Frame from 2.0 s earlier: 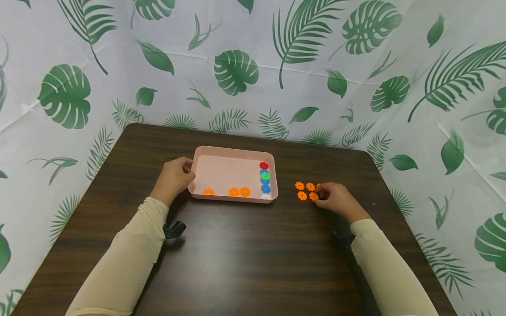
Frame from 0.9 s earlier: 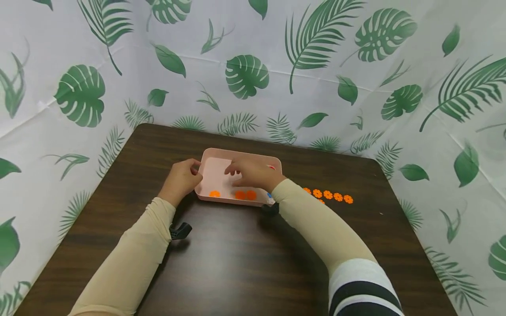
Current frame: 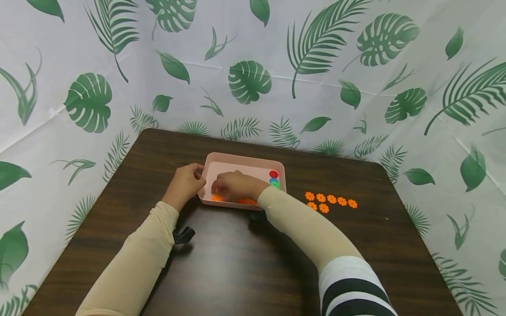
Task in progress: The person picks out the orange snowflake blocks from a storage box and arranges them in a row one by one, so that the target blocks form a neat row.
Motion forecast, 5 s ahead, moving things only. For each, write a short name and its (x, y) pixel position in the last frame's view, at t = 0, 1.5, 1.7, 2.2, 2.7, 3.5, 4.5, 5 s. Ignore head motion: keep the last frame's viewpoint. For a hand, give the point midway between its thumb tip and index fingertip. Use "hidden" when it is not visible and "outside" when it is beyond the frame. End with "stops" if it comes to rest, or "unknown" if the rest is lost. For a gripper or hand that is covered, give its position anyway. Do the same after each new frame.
orange snowflake block: (217, 197) (226, 190) (227, 190) (260, 178) (328, 196) (336, 209) stops
right hand: (220, 197) (227, 194) (228, 193) (262, 180) (327, 197) (339, 208) (260, 193) (257, 201)

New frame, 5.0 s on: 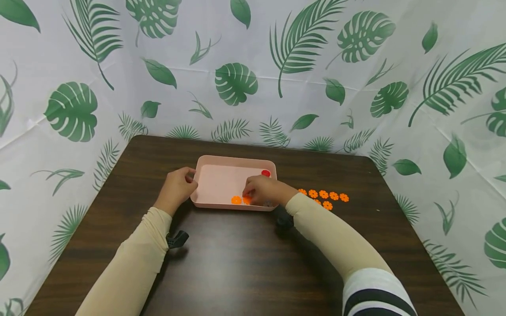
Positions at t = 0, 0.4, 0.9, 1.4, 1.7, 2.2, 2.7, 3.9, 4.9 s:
orange snowflake block: (247, 200) (249, 197) (275, 179) (327, 189) (340, 202) (340, 206) stops
orange snowflake block: (236, 200) (236, 200) (236, 200) (236, 200) (236, 200) (236, 200) (236, 200) (236, 200) (261, 180)
right hand: (249, 200) (250, 199) (276, 182) (328, 191) (340, 202) (340, 205) (340, 197) (238, 196) (264, 181)

